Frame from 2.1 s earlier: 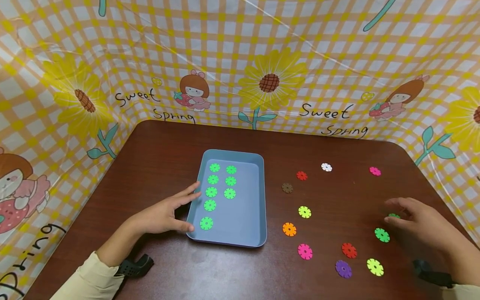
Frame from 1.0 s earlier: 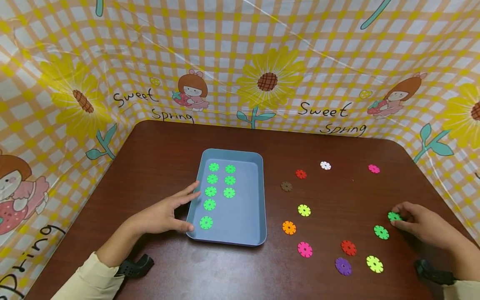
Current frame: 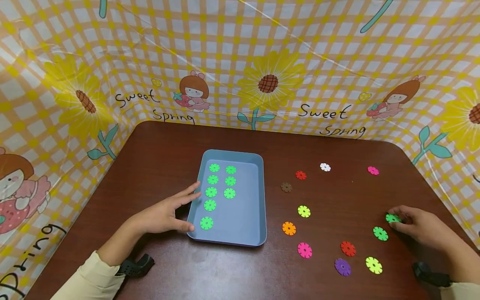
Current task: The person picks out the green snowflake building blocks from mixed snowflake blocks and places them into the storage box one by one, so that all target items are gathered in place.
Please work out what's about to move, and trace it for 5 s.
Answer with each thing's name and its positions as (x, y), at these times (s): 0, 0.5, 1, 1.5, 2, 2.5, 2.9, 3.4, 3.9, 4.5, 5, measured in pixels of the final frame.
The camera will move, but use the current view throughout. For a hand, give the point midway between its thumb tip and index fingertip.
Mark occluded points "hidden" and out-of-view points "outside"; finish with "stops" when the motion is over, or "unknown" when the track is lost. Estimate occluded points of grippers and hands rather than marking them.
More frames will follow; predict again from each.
green snowflake block: (392, 219) (384, 211) (365, 199) (337, 191) (312, 185) (288, 187) (268, 192) (251, 199) (239, 200) (231, 205) (229, 206)
right hand: (397, 217) (388, 210) (371, 199) (343, 192) (320, 187) (297, 191) (277, 193) (260, 202) (249, 202) (241, 207) (239, 208)

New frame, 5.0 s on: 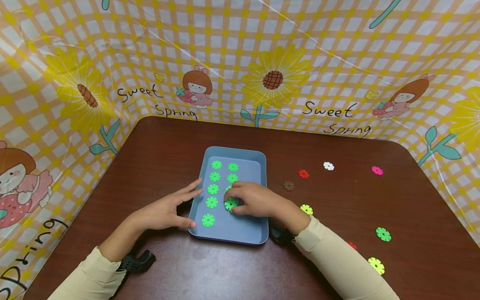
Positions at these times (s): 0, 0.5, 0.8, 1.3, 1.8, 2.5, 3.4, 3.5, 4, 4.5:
right hand: (241, 206) (240, 205) (243, 202) (254, 202) (269, 211) (311, 215) (374, 218) (379, 220) (392, 227) (390, 231)

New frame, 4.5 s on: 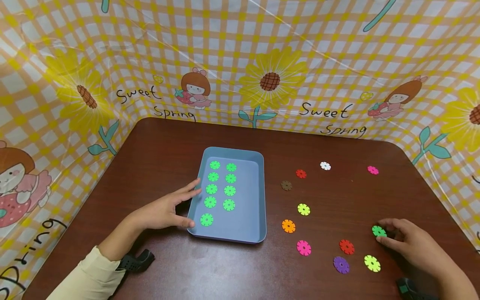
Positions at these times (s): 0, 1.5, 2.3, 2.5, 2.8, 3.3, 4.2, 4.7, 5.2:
green snowflake block: (379, 232) (383, 231) (383, 232) (383, 233) (383, 233) (380, 228) (353, 212) (333, 207) (313, 204)
right hand: (385, 229) (387, 229) (387, 230) (387, 230) (387, 231) (385, 228) (360, 211) (340, 208) (322, 205)

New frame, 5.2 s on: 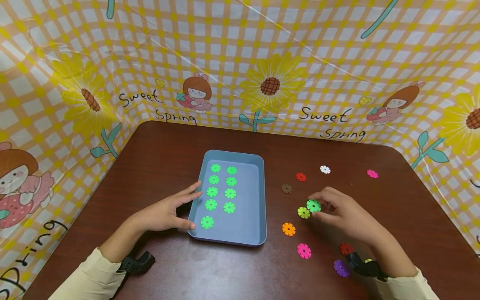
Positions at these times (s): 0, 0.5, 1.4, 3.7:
green snowflake block: (313, 206) (291, 208) (257, 211) (228, 224)
right hand: (322, 207) (300, 209) (267, 213) (239, 225)

